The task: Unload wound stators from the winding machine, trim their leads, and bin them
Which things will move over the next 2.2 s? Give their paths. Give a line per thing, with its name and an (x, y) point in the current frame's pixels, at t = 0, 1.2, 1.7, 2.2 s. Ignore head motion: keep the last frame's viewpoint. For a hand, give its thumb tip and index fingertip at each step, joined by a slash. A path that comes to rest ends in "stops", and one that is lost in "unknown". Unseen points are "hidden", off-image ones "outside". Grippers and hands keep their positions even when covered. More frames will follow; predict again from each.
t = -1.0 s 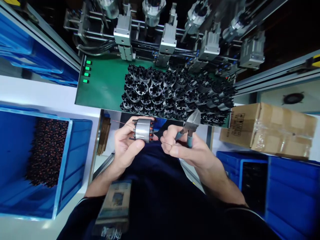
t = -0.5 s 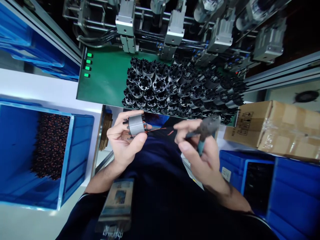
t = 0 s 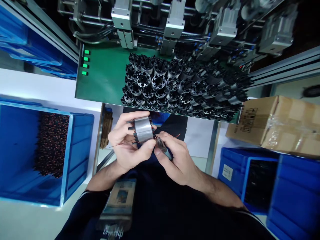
copper-wound stator: (143, 131) (98, 138) (66, 143) (85, 152)
blue-handled wire cutters: (163, 147) (152, 130) (153, 133) (141, 132)
left hand: (157, 142)/(153, 132) (102, 141)/(103, 139) (70, 147)/(66, 139) (82, 159)/(90, 149)
right hand: (154, 150)/(153, 151) (151, 136)/(146, 133) (149, 141)/(155, 138) (138, 140)/(143, 134)

